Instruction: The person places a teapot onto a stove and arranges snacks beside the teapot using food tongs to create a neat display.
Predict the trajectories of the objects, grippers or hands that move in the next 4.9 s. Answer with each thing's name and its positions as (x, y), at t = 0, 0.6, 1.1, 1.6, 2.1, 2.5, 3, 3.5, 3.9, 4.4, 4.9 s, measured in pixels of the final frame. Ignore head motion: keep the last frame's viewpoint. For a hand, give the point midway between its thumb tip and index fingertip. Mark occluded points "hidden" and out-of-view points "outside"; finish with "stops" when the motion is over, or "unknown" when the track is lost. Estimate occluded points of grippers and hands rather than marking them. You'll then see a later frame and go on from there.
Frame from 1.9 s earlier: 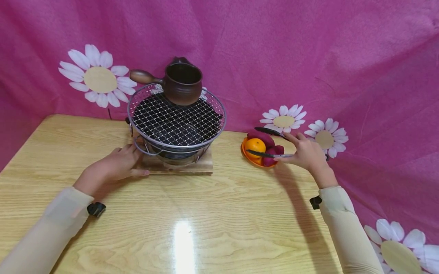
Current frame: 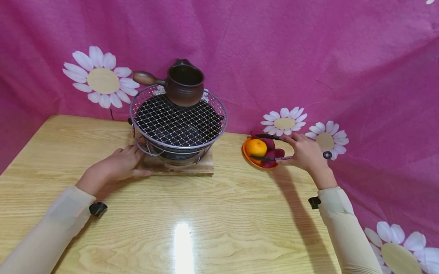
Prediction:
black-tipped metal food tongs: (282, 158) (281, 158) (281, 158) (281, 158) (277, 155) (276, 152) (276, 148) (281, 146) (283, 143) (283, 139) (281, 133)
orange mandarin: (257, 148) (256, 148) (256, 148) (256, 147) (250, 143) (247, 138) (247, 133) (250, 126) (251, 121) (251, 114) (244, 105)
right hand: (280, 150) (278, 150) (278, 150) (278, 150) (275, 148) (274, 144) (276, 141) (280, 138) (282, 134) (284, 131) (279, 123)

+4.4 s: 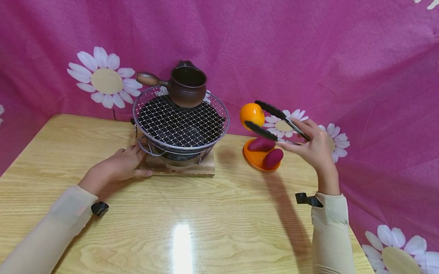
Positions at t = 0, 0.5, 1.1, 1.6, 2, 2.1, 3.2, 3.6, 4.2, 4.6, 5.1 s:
black-tipped metal food tongs: (284, 141) (282, 135) (267, 125) (243, 122) (228, 121) (223, 122) (208, 125) (206, 127) (203, 128) stops
orange mandarin: (252, 116) (246, 107) (225, 98) (198, 97) (181, 99) (177, 100) (162, 106) (161, 108) (159, 111) stops
right hand: (285, 133) (280, 125) (265, 116) (242, 110) (226, 111) (222, 111) (207, 114) (204, 115) (201, 117) stops

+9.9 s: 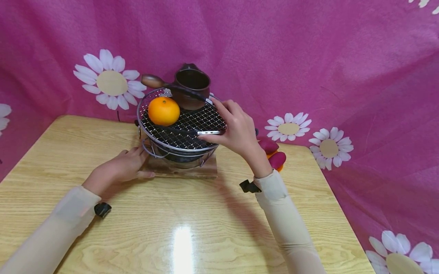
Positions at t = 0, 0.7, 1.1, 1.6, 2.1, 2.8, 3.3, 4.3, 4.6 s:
black-tipped metal food tongs: (209, 132) (232, 127) (259, 125) (277, 126) (280, 131) (286, 124) (285, 126) (285, 130) (285, 132)
right hand: (209, 120) (234, 115) (262, 112) (281, 116) (281, 122) (283, 128) (283, 129) (285, 135) (284, 136)

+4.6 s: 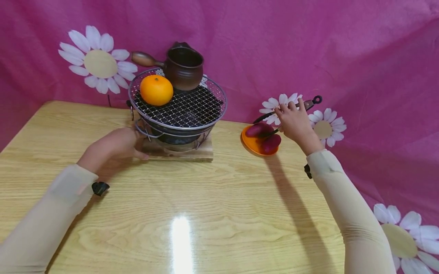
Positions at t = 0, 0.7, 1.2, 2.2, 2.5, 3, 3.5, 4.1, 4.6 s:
black-tipped metal food tongs: (280, 115) (280, 117) (280, 117) (284, 108) (285, 104) (283, 93) (282, 86) (271, 76) (268, 80)
purple sweet potato: (259, 130) (259, 130) (259, 129) (255, 108) (255, 96) (252, 79) (250, 65) (236, 54) (232, 57)
right hand: (279, 120) (279, 121) (279, 120) (284, 111) (284, 105) (282, 93) (281, 83) (270, 71) (268, 73)

